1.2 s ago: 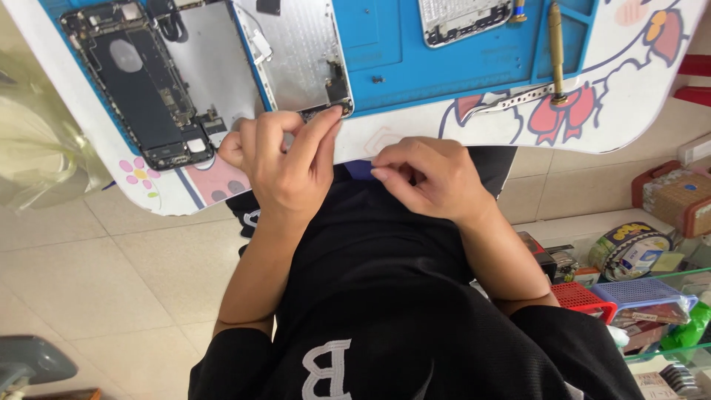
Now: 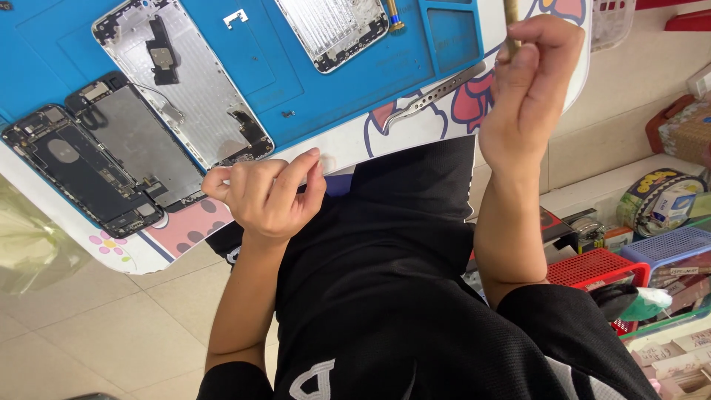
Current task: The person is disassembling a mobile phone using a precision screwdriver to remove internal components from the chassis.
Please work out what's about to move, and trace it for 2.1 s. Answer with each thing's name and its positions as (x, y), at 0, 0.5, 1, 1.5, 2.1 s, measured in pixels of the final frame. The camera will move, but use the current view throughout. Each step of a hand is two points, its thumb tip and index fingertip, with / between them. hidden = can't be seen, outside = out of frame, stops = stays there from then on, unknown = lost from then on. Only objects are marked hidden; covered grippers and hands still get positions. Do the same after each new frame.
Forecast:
gold precision screwdriver: (512, 20) (500, 61) (512, 52) (503, 46) (499, 46)
right hand: (510, 53)/(510, 37) (483, 74)/(506, 47) (523, 52)/(506, 48) (510, 52)/(493, 45) (505, 52)/(491, 46)

